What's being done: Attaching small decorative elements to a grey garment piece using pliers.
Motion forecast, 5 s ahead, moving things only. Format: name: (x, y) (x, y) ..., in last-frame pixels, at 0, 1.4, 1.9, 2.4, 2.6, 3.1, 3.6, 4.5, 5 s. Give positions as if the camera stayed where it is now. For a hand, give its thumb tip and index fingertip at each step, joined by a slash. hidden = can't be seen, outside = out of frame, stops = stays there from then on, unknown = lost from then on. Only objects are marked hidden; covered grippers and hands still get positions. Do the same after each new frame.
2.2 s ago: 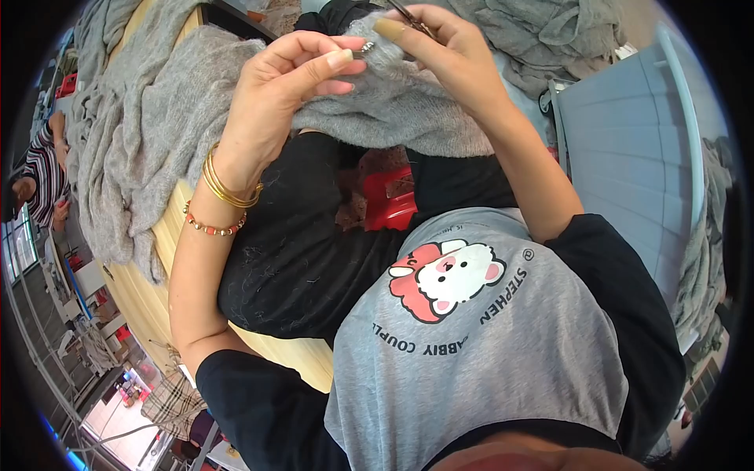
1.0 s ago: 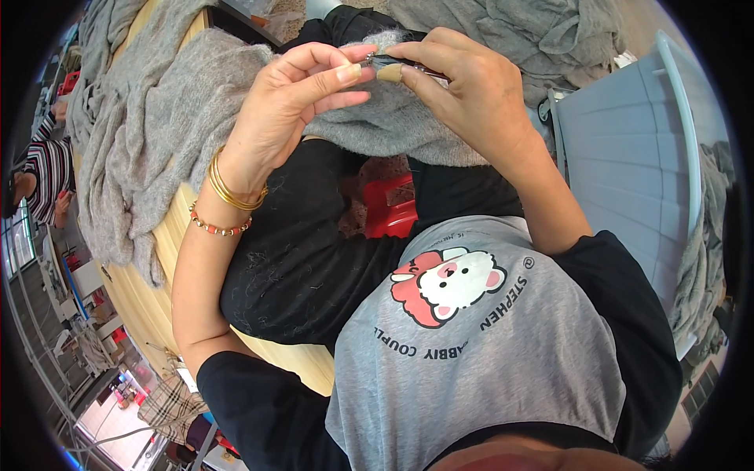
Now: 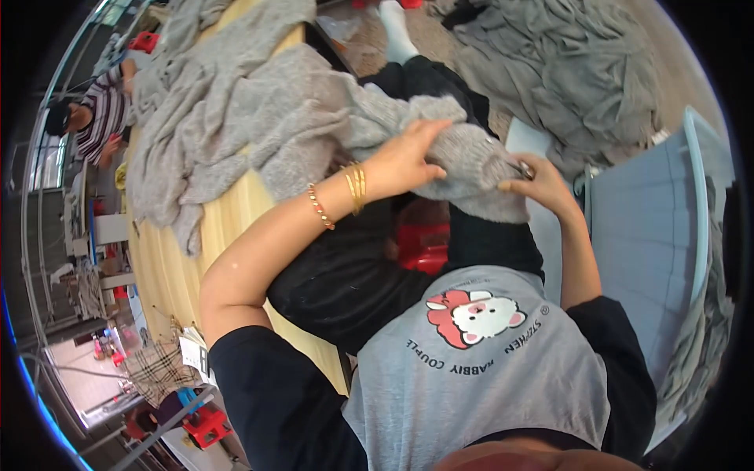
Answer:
small black thread snips: (523, 170) (580, 103) (689, 164) (698, 262) (702, 252) (698, 268) (684, 302) hidden hidden
grey knit cardigan: (406, 132) (199, 117) (230, 94) stops
large white wheeled plastic bin: (654, 241) (654, 241) (656, 316) (644, 291) (630, 291) (635, 294) (627, 308) (639, 275) (639, 275)
grey knit cardigan: hidden hidden (671, 392) (671, 392) (671, 392) (671, 392) (671, 392) (656, 337) (665, 314)
left hand: (441, 175)/(450, 123) (79, 172)/(89, 161) (258, 36)/(256, 28) (402, 124)/(412, 76) (409, 124)/(419, 73) (410, 122)/(424, 68) (415, 126)/(435, 83) (400, 126)/(423, 87) (408, 143)/(423, 98)
right hand: (503, 182)/(506, 164) (571, 98)/(543, 100) (682, 165)/(687, 169) (680, 262)/(700, 257) (690, 261)/(705, 252) (687, 279)/(700, 265) (671, 307)/(684, 298) (680, 321)/(688, 324) (674, 340)/(679, 332)

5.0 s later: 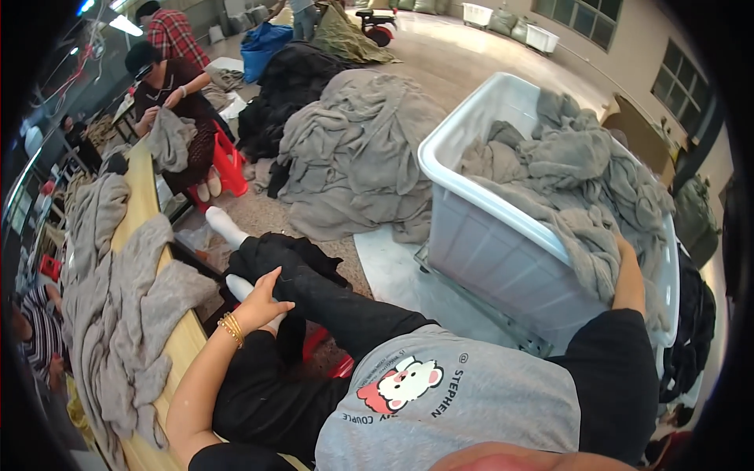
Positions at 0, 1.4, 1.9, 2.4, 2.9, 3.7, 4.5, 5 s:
small black thread snips: hidden hidden hidden hidden hidden hidden (441, 282) (457, 287)
grey knit cardigan with sparkly buttons: hidden hidden hidden hidden hidden (485, 269) (435, 287) (446, 286)
grey knit cardigan: (577, 230) (535, 174) (448, 197) (430, 225) (279, 360) (332, 343) (300, 346) (333, 329)
left hand: (288, 306)/(278, 266) (167, 312)/(148, 295) (227, 324)/(196, 306) (238, 333)/(211, 315) (195, 363)/(175, 349) (284, 323)/(271, 294) (213, 289)/(222, 276) (308, 298)/(305, 280)
right hand: (602, 229)/(600, 221) (554, 135)/(532, 128) (510, 99)/(483, 72) (456, 145)/(425, 120) (200, 424)/(160, 386) (351, 313)/(335, 284) (441, 301)/(422, 284) (463, 300)/(453, 291)

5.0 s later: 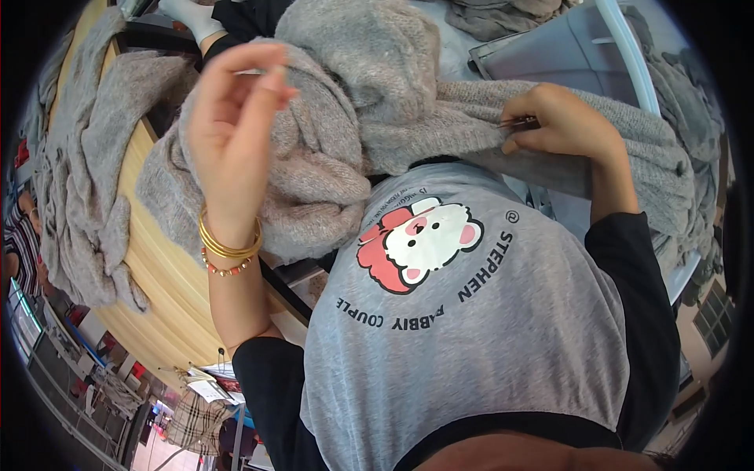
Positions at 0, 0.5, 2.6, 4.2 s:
small black thread snips: (520, 122) hidden hidden outside
grey knit cardigan with sparkly buttons: (518, 124) (316, 44) (165, 164) (131, 201)

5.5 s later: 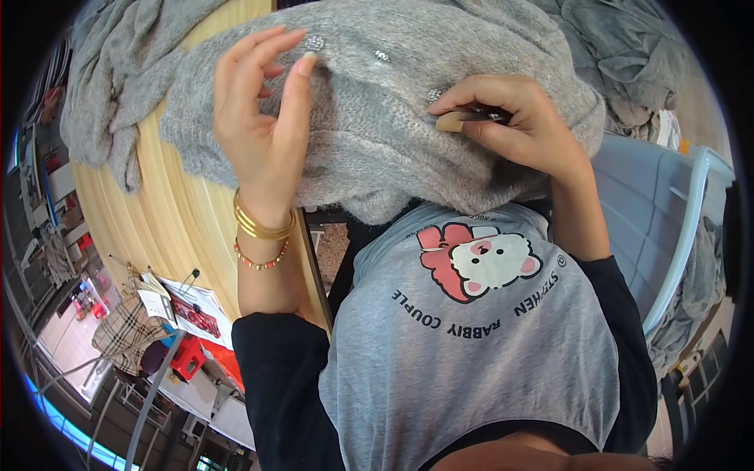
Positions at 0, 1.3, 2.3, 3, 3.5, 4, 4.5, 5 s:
small black thread snips: (485, 113) (467, 64) (397, 77) (458, 40) (562, 84) (553, 90) hidden hidden
grey knit cardigan with sparkly buttons: (377, 106) (387, 133) (378, 131) (390, 129) (423, 130) (411, 134) (428, 134) (424, 133)
left hand: (315, 64)/(310, 36) (354, 84)/(355, 73) (336, 76)/(346, 65) (313, 69)/(308, 51) (423, 107)/(419, 86) (391, 96)/(397, 85) (446, 113)/(446, 96) (439, 123)/(446, 115)
right hand: (473, 125)/(442, 111) (432, 84)/(420, 41) (401, 90)/(391, 64) (454, 52)/(445, 21) (526, 73)/(526, 49) (515, 81)/(516, 67) (522, 81)/(519, 64) (520, 84)/(517, 65)

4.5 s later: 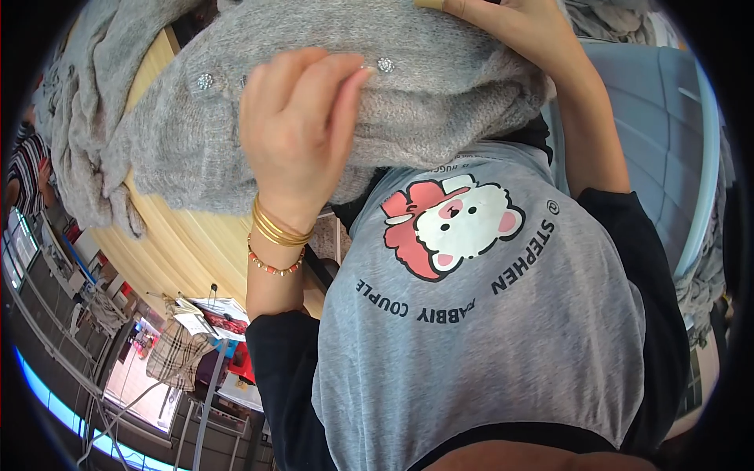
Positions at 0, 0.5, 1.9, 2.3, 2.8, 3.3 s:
small black thread snips: hidden hidden (477, 58) (437, 54) (433, 54) (447, 66)
left hand: (351, 73)/(340, 57) (366, 82)/(368, 71) (359, 53)/(361, 49) (353, 49)/(356, 46) (360, 56)/(365, 45) (195, 74)/(179, 60)
right hand: (427, 1)/outside (431, 6)/outside (464, 83)/(435, 28) (439, 77)/(405, 38) (426, 68)/(402, 42) (453, 78)/(419, 55)

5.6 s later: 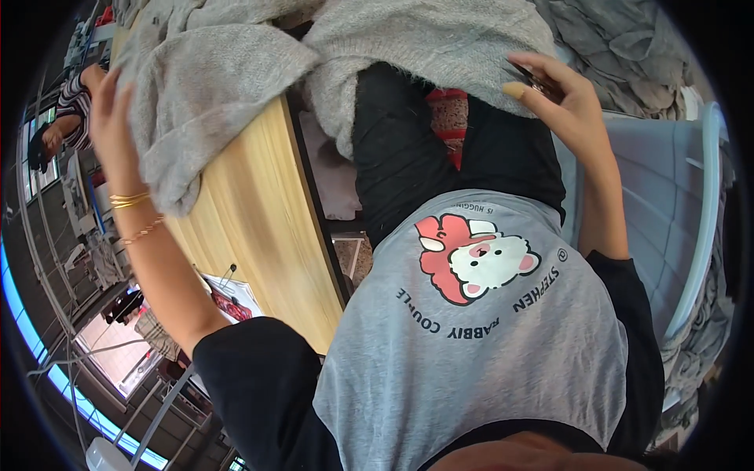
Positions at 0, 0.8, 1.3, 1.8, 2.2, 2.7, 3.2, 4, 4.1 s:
small black thread snips: (536, 82) (588, 143) (586, 73) (594, 73) hidden hidden hidden hidden hidden
grey knit cardigan with sparkly buttons: (206, 100) (203, 25) stops
grey knit cardigan: (424, 47) (461, 104) (460, 106) (476, 98) (471, 91) (472, 109) (518, 104) (555, 99) (539, 111)
left hand: (129, 83)/(120, 67) (411, 196)/(413, 186) (345, 15)/(309, 15) (399, 17)/outside (513, 160)/(501, 142) (524, 79)/(529, 65) (457, 5)/outside (490, 53)/(492, 24) (497, 63)/(496, 49)
right hand: (519, 90)/(511, 57) (570, 186)/(556, 155) (574, 68)/(569, 70) (584, 68)/(576, 77) (554, 98)/(538, 92) (530, 105)/(515, 98) (660, 103)/(642, 81) unknown

